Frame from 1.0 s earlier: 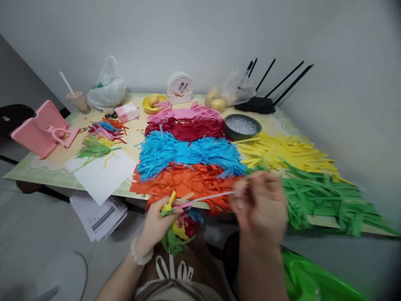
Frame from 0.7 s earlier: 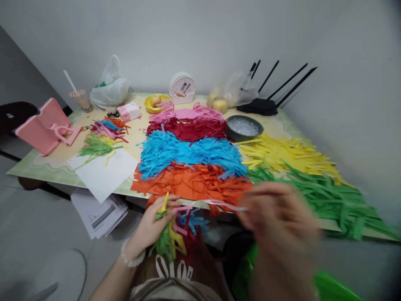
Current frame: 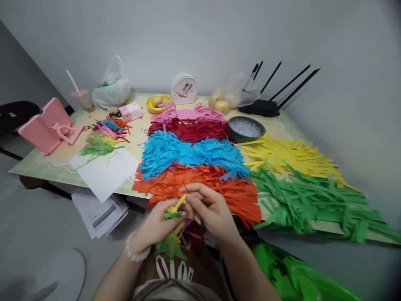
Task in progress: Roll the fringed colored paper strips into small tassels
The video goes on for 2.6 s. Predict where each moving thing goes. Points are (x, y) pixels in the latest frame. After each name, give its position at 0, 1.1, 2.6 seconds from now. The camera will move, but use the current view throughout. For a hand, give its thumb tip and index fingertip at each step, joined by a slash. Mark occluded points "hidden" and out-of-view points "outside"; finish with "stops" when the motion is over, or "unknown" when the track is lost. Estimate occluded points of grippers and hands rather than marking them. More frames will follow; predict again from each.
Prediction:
multicolored paper tassel bunch: (175, 230) (178, 218) (174, 217)
needle with pale pink string: (187, 191) (183, 197) (182, 202)
left hand: (190, 215)/(186, 222) (182, 206)/(186, 206) (174, 198)/(174, 196)
right hand: (183, 194)/(179, 196) (182, 196)/(181, 187) (183, 208)/(189, 200)

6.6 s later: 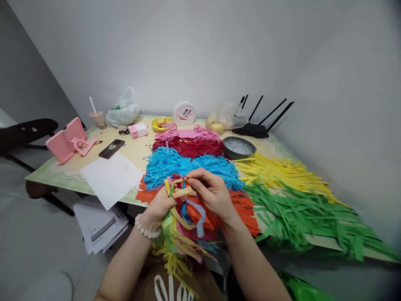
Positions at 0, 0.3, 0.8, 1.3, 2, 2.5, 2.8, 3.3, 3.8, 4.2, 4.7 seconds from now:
multicolored paper tassel bunch: (182, 219) (172, 218) (172, 214) (175, 215) (176, 215) (176, 214) (177, 213) (172, 212) (174, 212) (177, 213) (176, 208)
needle with pale pink string: (184, 176) (188, 188) (187, 190) hidden hidden hidden hidden (182, 193) (183, 191) hidden hidden
left hand: (193, 195)/(192, 190) (181, 190)/(176, 186) (175, 192)/(176, 193) (170, 197)/(181, 191) (184, 198)/(182, 194) (186, 202)/(179, 201) (181, 197)/(181, 197) (173, 193)/(174, 190) (169, 194)/(175, 190) (171, 203)/(184, 198) (176, 202)/(179, 195)
right hand: (188, 179)/(185, 182) (191, 190)/(187, 192) (188, 192)/(185, 196) (186, 193)/(181, 183) (226, 174)/(226, 177) (184, 189)/(181, 192) (187, 188)/(185, 191) (184, 195)/(183, 202) (185, 195)/(184, 201) (180, 192)/(181, 194) (203, 183)/(202, 183)

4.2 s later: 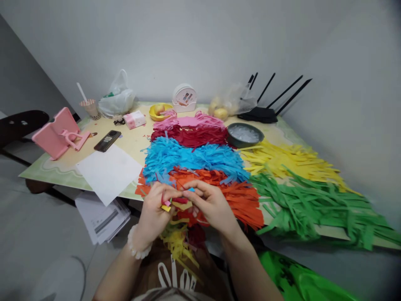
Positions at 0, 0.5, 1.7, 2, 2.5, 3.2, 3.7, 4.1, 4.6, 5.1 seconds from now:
left hand: (171, 201)/(185, 197) (177, 201)/(179, 193) (172, 192)/(171, 191) (174, 193)/(172, 193) (172, 192)/(170, 198) (174, 191)/(170, 202) (175, 191)/(171, 199) (176, 191)/(172, 205) (176, 192)/(172, 209) (176, 192)/(171, 210)
right hand: (181, 191)/(181, 192) (207, 182)/(206, 182) (189, 196)/(190, 197) (184, 200)/(186, 206) (185, 199)/(188, 204) (187, 199)/(190, 205) (188, 200)/(190, 205) (188, 200)/(191, 205) (189, 201)/(193, 206) (191, 203)/(193, 208)

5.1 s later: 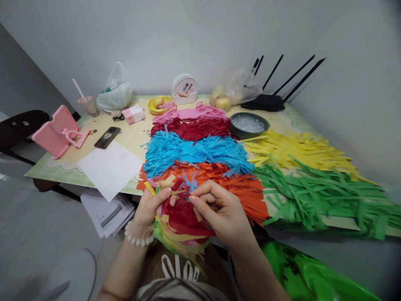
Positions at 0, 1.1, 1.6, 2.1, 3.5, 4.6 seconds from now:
multicolored paper tassel bunch: (178, 217) (180, 218) (182, 218) (173, 222) (175, 210) (179, 206)
needle with pale pink string: (185, 192) (184, 193) (205, 190) hidden (184, 194) (186, 192)
left hand: (173, 187)/(170, 204) (177, 189)/(178, 193) (189, 198)/(180, 200) (177, 210)/(175, 205) (178, 188)/(179, 185) (182, 192)/(185, 189)
right hand: (189, 197)/(192, 202) (186, 195)/(182, 183) (223, 175)/(222, 180) (189, 207)/(185, 200) (185, 200)/(180, 198) (184, 191)/(185, 186)

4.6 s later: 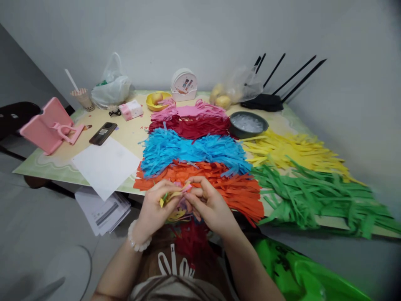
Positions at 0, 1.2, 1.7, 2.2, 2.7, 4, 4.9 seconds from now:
multicolored paper tassel bunch: (178, 207) (182, 218) (180, 215) (175, 211) (175, 213) (177, 224) (182, 214)
needle with pale pink string: (185, 193) (192, 191) (186, 194) (180, 197) (182, 196) (182, 197) (199, 188)
left hand: (181, 193)/(185, 190) (184, 206)/(185, 202) (177, 203)/(182, 199) (171, 192)/(172, 193) (172, 191)/(173, 187) (175, 215)/(182, 199) (151, 190)/(159, 179)
right hand: (183, 192)/(184, 187) (193, 188)/(193, 196) (183, 193)/(185, 196) (180, 201)/(187, 211) (184, 202)/(191, 212) (191, 197)/(185, 196) (198, 186)/(194, 188)

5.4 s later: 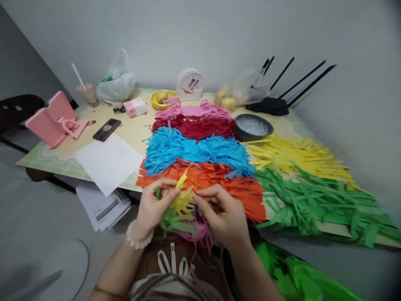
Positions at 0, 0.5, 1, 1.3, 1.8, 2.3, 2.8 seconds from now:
multicolored paper tassel bunch: (182, 211) (187, 213) (185, 219) (185, 222) (185, 223) (179, 211) (179, 212)
needle with pale pink string: (193, 192) hidden hidden hidden hidden (183, 192) (184, 193)
left hand: (180, 190)/(179, 187) (186, 199)/(190, 197) (184, 204)/(192, 194) (188, 205)/(185, 199) (186, 209)/(186, 203) (174, 188)/(174, 184) (174, 189)/(174, 185)
right hand: (194, 195)/(195, 198) (186, 195)/(185, 189) (186, 201)/(178, 198) (185, 196)/(178, 196) (186, 194)/(180, 196) (182, 198)/(177, 203) (182, 199)/(180, 205)

